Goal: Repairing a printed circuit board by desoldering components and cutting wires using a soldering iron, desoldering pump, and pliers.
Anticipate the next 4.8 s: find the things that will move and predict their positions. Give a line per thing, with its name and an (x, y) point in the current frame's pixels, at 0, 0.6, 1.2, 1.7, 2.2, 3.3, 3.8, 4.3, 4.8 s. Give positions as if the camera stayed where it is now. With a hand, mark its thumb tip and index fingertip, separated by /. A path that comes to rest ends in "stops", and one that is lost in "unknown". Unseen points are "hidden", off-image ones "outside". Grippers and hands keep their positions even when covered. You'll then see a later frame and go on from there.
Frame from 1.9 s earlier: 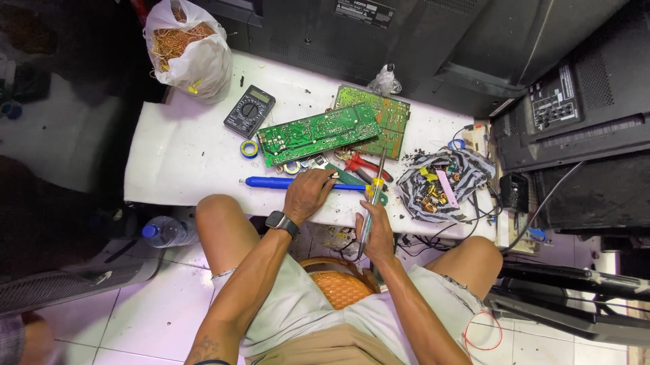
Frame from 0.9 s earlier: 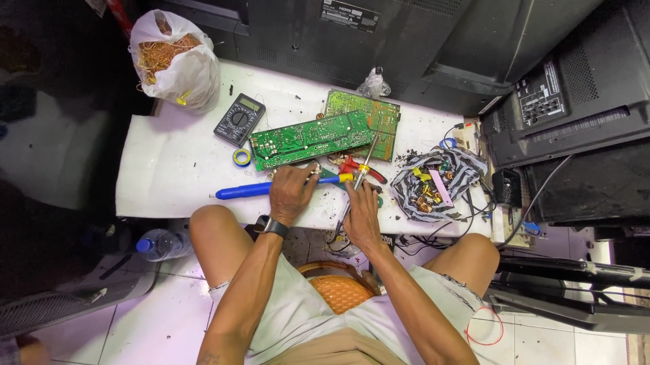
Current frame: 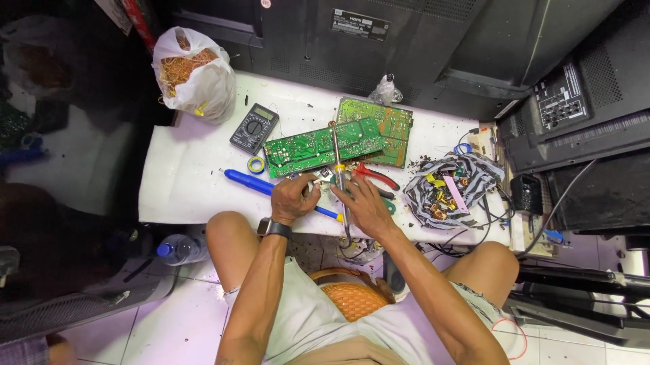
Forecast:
red-handled cutting pliers: (366, 172) (362, 173) (390, 183) (396, 266) (404, 265) (406, 258) (405, 258) (406, 266) (405, 266)
small transformer component: (316, 182) (336, 198) (352, 207) (366, 221) (378, 230) (384, 231) (391, 237) (393, 243) (388, 239)
left hand: (316, 184)/(314, 181) (339, 198)/(338, 193) (350, 211)/(353, 204) (364, 221)/(363, 212) (379, 230)/(379, 226) (383, 224)/(388, 219) (391, 231)/(395, 226) (392, 236)/(397, 234) (384, 234)/(388, 236)
right hand: (349, 201)/(332, 188) (366, 190)/(369, 180) (398, 197)/(398, 193) (391, 278)/(393, 273) (392, 289)/(390, 264) (398, 280)/(400, 260) (397, 279)/(398, 260) (397, 287)/(396, 270) (397, 296)/(394, 283)

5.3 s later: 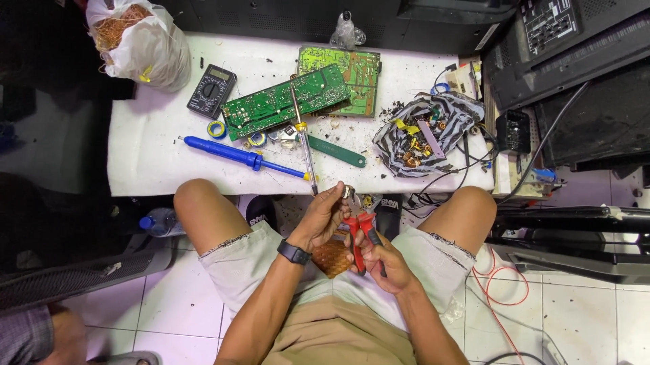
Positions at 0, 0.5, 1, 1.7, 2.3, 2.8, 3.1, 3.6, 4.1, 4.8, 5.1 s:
red-handled cutting pliers: (361, 223) (359, 225) (430, 236) (363, 208) (358, 210) (358, 213) (358, 216) (355, 219) (355, 227) (352, 233) (430, 214)
small transformer component: (346, 192) (345, 192) (318, 190) (338, 181) (341, 185) (339, 187) (340, 188) (338, 190) (338, 195) (338, 198) (308, 182)
left hand: (341, 185)/(345, 197) (342, 192)/(352, 190) (309, 189)/(320, 188) (338, 188)/(331, 181) (341, 193)/(336, 179) (340, 190)/(346, 183) (341, 191)/(347, 185) (333, 185)/(345, 186) (336, 191)/(338, 200) (326, 187)/(349, 196) (303, 176)/(312, 189)
right hand: (364, 258)/(356, 243) (368, 266)/(358, 250) (431, 272)/(426, 278) (352, 244)/(344, 221) (357, 243)/(345, 224) (357, 247)/(348, 235) (357, 250)/(352, 243) (358, 258)/(345, 245) (362, 268)/(351, 256) (371, 274)/(359, 269) (425, 259)/(415, 249)

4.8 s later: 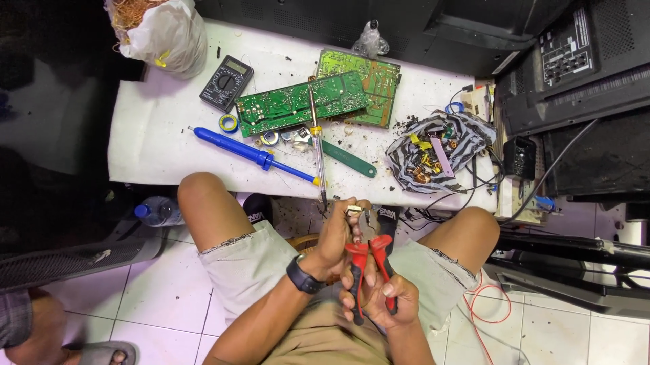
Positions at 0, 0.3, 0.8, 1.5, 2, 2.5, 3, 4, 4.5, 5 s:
red-handled cutting pliers: (368, 247) (455, 238) (385, 216) (379, 202) (387, 204) (390, 204) (374, 207) (348, 208) (342, 205) (355, 239)
small transformer component: (353, 210) (327, 191) (339, 195) (322, 219) hidden hidden hidden hidden hidden hidden
left hand: (344, 198)/(364, 209) (322, 185)/(331, 199) (331, 193)/(350, 184) (319, 211)/(328, 205) (339, 196)/(345, 206) (355, 208)/(357, 217) (357, 211)/(368, 213) (354, 209)/(353, 220) (353, 206)/(350, 220) (363, 253)/(351, 252)
right hand: (385, 290)/(373, 285) (446, 282)/(437, 271) (375, 253)/(368, 224) (363, 220)/(364, 207) (369, 218)/(372, 206) (374, 220)/(376, 209) (359, 227)/(366, 214) (396, 195)/(395, 188) (357, 156)/(357, 153) (334, 147)/(333, 146)

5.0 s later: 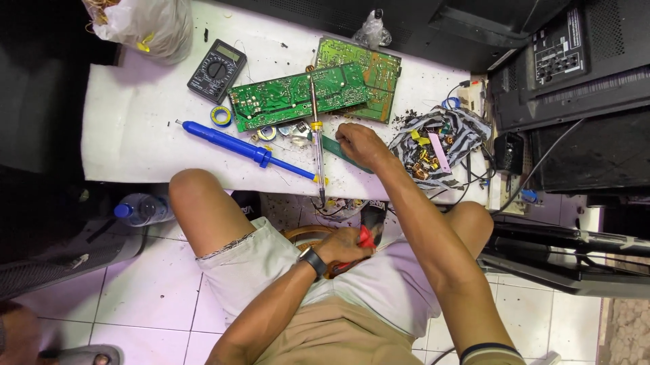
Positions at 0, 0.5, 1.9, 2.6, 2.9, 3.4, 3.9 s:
striped plastic bag of parts: (439, 148) (439, 148) (457, 150) stops
small beige component fragment: (363, 127) (363, 127) hidden hidden (396, 131) (397, 134) (420, 139)
right hand: (343, 143)/(341, 142) (385, 142)/(383, 134) (387, 144)/(392, 118) (369, 126)/(390, 120) (404, 135)/(401, 122) (390, 137)/(392, 129) (416, 141)/(416, 132)

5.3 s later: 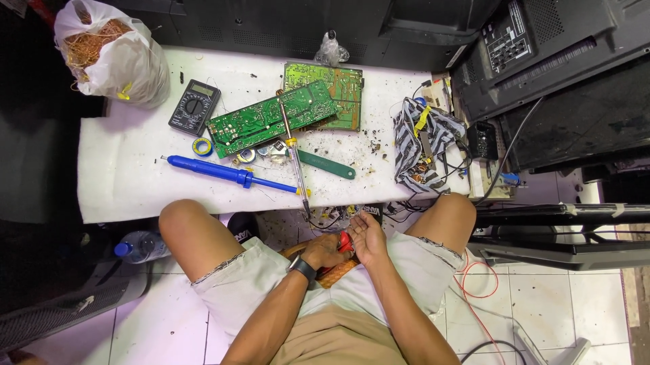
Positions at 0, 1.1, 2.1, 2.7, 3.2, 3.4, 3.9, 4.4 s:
red-handled cutting pliers: (344, 242) (344, 243) (346, 242) (351, 220) (361, 198) (383, 189) (374, 200) (363, 202)
small transformer component: hidden hidden hidden hidden hidden (354, 204) (354, 192) (348, 183)
small beige component fragment: (354, 215) (379, 159) hidden hidden hidden hidden hidden hidden
left hand: (351, 255)/(338, 251) (348, 254)/(337, 249) (353, 251)/(341, 249) (350, 216)/(352, 233) (344, 209)/(350, 202) (352, 203)/(360, 189) (348, 191)/(353, 181) (343, 187)/(344, 175)
right hand: (361, 211)/(359, 213) (380, 163)/(381, 156) (385, 193)/(385, 185) (416, 177)/(422, 167) (353, 227)/(369, 192) (382, 217)/(381, 195) (367, 219)/(372, 208) (359, 225)/(357, 213)

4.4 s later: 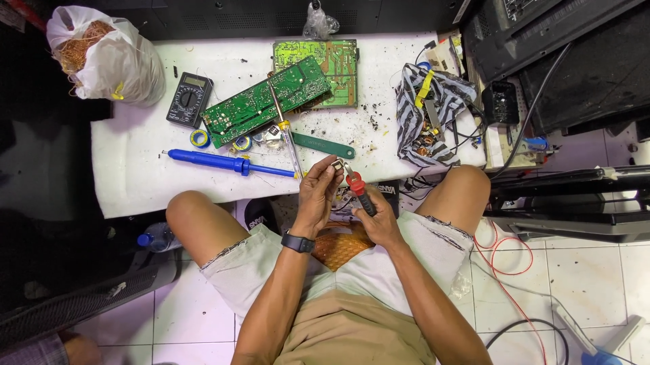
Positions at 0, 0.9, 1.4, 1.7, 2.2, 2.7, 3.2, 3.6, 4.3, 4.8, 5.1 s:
left hand: (332, 169)/(334, 157) (344, 176)/(335, 158) (342, 171)/(340, 159) (334, 168)/(336, 160) (337, 168)/(340, 162) (338, 170)/(340, 162) (340, 169)/(345, 168) (335, 166)/(344, 169) (339, 168)/(337, 165) (334, 166)/(339, 171) (334, 166)/(340, 170)
right hand: (352, 208)/(350, 195) (352, 215)/(361, 178) (353, 217)/(346, 202) (355, 216)/(355, 185) (355, 217)/(360, 177) (357, 217)/(359, 176) (357, 218)/(355, 182) (357, 224)/(348, 205) (361, 214)/(358, 184) (353, 223)/(351, 214) (353, 220)/(349, 210)

